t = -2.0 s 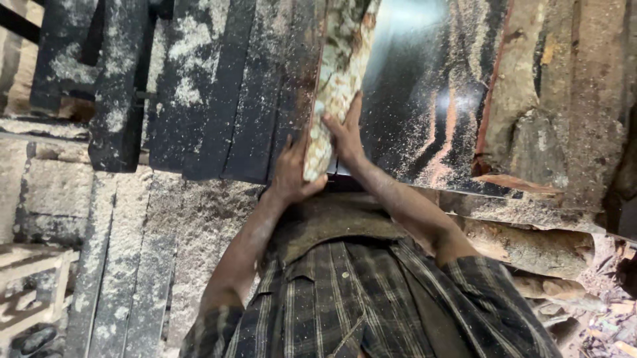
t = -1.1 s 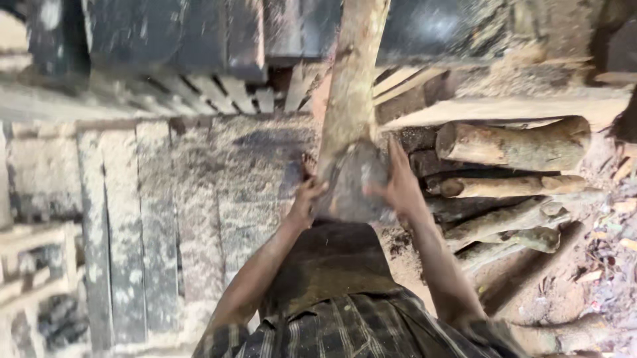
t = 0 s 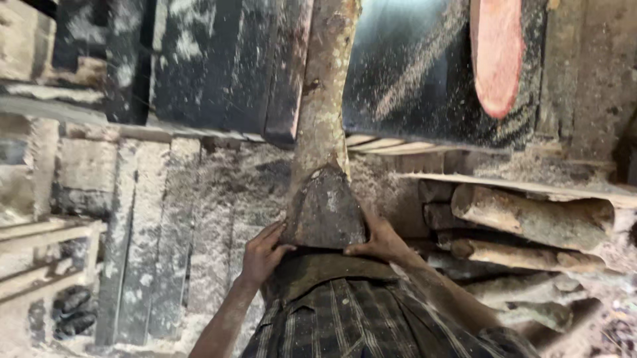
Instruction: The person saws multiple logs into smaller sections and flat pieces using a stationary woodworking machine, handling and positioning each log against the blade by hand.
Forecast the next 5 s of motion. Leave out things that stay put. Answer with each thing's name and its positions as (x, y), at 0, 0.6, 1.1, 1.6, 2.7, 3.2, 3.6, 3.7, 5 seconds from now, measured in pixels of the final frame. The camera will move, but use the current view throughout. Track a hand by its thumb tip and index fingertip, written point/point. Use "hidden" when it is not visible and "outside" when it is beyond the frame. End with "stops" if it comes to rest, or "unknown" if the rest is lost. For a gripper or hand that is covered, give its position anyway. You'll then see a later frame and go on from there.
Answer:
mottled bark slab with pink cut face: (497, 52) (497, 52) (485, 44) (378, 247) (340, 136) (333, 47) (321, 47) (320, 19) outside
log with dark flared end: (325, 124) (338, 2) (351, 24) hidden hidden hidden hidden hidden hidden
left hand: (295, 246)/(286, 222) (311, 52)/(298, 34) (333, 127)/(312, 96) (300, 274)/(307, 252) (320, 223)/(317, 210) (295, 113)/(275, 108) (296, 158)/(296, 144) (302, 124)/(283, 96) (526, 204)/(533, 181)
right hand: (345, 254)/(358, 194) (365, 57)/(376, 52) (438, 91)/(479, 55) (392, 155)/(430, 129) (322, 151)/(338, 126) (336, 47)/(342, 43) (343, 168)/(355, 141) (347, 125)/(355, 99) outside

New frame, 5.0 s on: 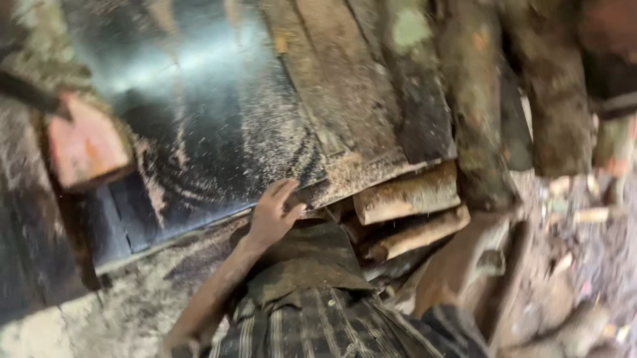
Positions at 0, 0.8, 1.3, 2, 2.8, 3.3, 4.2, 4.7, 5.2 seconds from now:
yellow-green log with orange spots: (476, 99) (476, 99) (325, 143) (244, 162) (228, 209) (214, 189) (173, 139) (149, 111) (144, 94)
left hand: (302, 207)/(297, 184) (364, 159)/(347, 116) (360, 249)/(339, 209) (238, 210)/(253, 202) (263, 335)/(224, 295) (246, 305)/(212, 268) (193, 223)/(171, 199) (167, 170)/(160, 158) (139, 150)/(130, 145)
right hand: (496, 207)/(508, 201) (433, 188)/(448, 165) (386, 220)/(373, 188) (263, 219)/(270, 176) (272, 316)/(267, 265) (244, 292)/(244, 239) (201, 211)/(194, 170) (168, 156)/(160, 125) (158, 108)/(160, 81)

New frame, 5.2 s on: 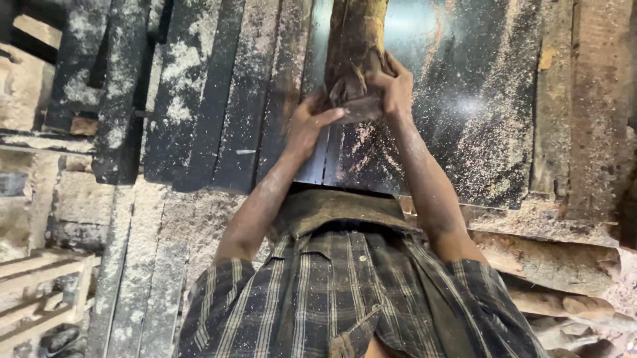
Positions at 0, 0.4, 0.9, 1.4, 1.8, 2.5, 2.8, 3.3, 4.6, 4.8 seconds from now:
yellow-green log with orange spots: (355, 52) (356, 23) (400, 54) (451, 89) (374, 196) (352, 185) (356, 168) (357, 122) (364, 31) outside
left hand: (339, 113)/(325, 97) (291, 125)/(269, 99) (280, 127)/(271, 104) (310, 182)/(298, 155) (359, 289)/(340, 239) (322, 313)/(323, 276) (326, 286)/(322, 254) (337, 234)/(324, 193) (323, 141)/(291, 109) (309, 160)/(278, 133)
right hand: (372, 82)/(386, 55) outside (447, 26)/(462, 26) (445, 105)/(484, 74) (355, 259)/(394, 211) (337, 317)/(363, 261) (342, 296)/(369, 235) (346, 230)/(374, 175) outside outside

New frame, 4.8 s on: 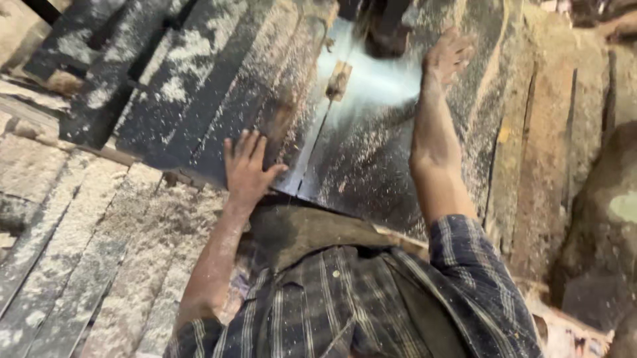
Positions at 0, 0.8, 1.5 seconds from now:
yellow-green log with orange spots: (388, 28) (357, 158) (307, 203)
left hand: (287, 171)/(260, 138) (294, 228)/(298, 213) (251, 290)/(265, 273)
right hand: (450, 30)/(472, 40) (327, 182)/(374, 148) (268, 261)/(314, 223)

